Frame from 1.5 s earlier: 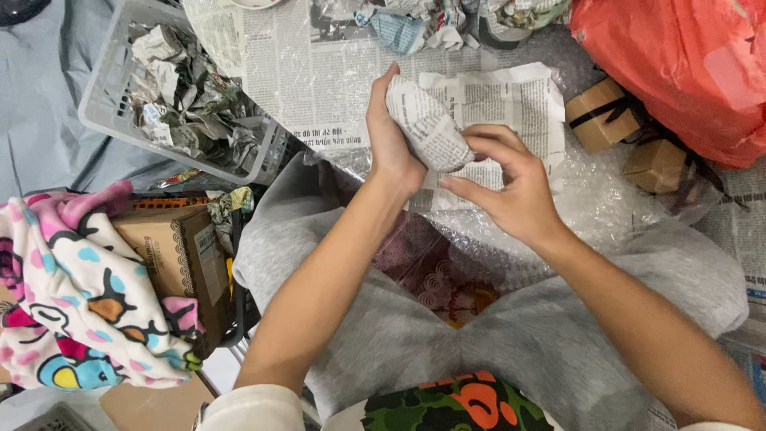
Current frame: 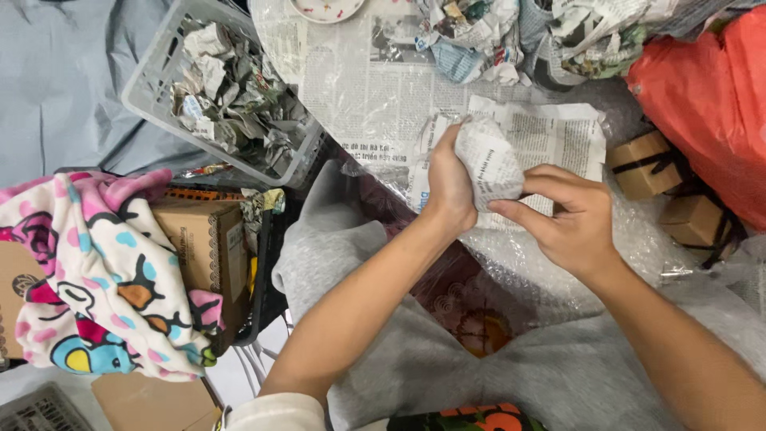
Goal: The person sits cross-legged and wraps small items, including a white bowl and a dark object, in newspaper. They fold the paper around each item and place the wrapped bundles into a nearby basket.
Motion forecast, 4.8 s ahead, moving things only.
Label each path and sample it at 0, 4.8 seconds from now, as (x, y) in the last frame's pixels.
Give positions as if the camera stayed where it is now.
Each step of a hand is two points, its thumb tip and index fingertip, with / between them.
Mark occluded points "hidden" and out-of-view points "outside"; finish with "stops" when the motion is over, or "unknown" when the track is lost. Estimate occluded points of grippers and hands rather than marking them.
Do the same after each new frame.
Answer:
left hand: (457, 124)/(487, 117) (446, 170)/(450, 155)
right hand: (497, 206)/(509, 190) (433, 95)/(440, 18)

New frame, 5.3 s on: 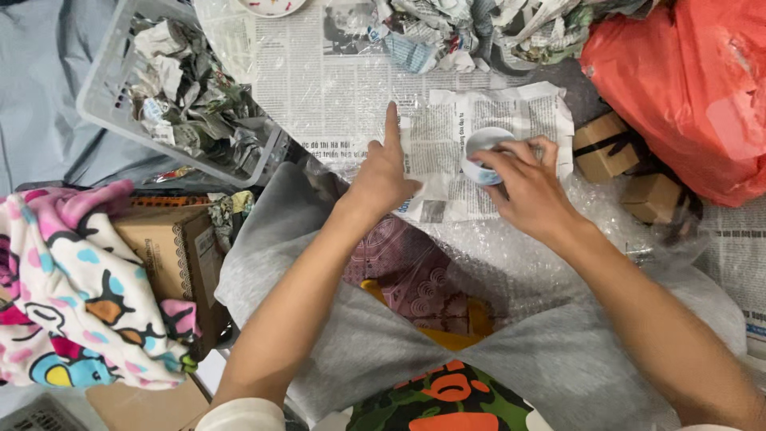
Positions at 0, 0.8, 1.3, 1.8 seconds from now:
small white and blue cup: (487, 156) (478, 168) (478, 165) (478, 180)
newspaper piece with blue lettering: (429, 168) (425, 167) (437, 164) (455, 172)
left hand: (413, 188)/(383, 103) (437, 175)/(385, 118) (440, 193)/(431, 133) (454, 219)/(466, 190)
right hand: (484, 193)/(473, 161) (468, 202)/(495, 133) (467, 198)/(484, 134) (471, 214)/(477, 148)

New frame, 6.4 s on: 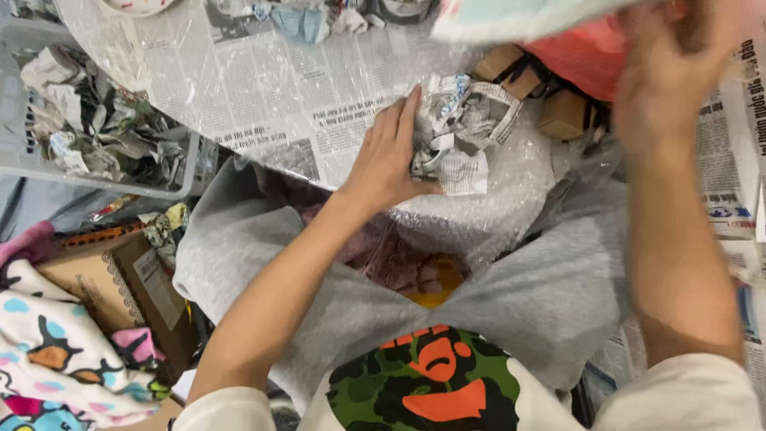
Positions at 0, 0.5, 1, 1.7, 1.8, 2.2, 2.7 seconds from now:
small white and blue cup: (429, 146) (415, 145) (387, 128) (402, 140) (390, 137) (392, 157) (389, 155)
newspaper piece with blue lettering: (452, 163) (441, 166) (401, 114) (410, 136) (399, 134) (400, 161) (397, 158)
newspaper piece with color photo: hidden (456, 70) (418, 102) (416, 91) (426, 103) (417, 104) (414, 105)
left hand: (437, 196)/(414, 96) (423, 184)/(408, 103) (405, 152)/(372, 101) (426, 164)/(397, 111) (415, 158)/(393, 110) (405, 185)/(396, 131) (409, 177)/(400, 119)

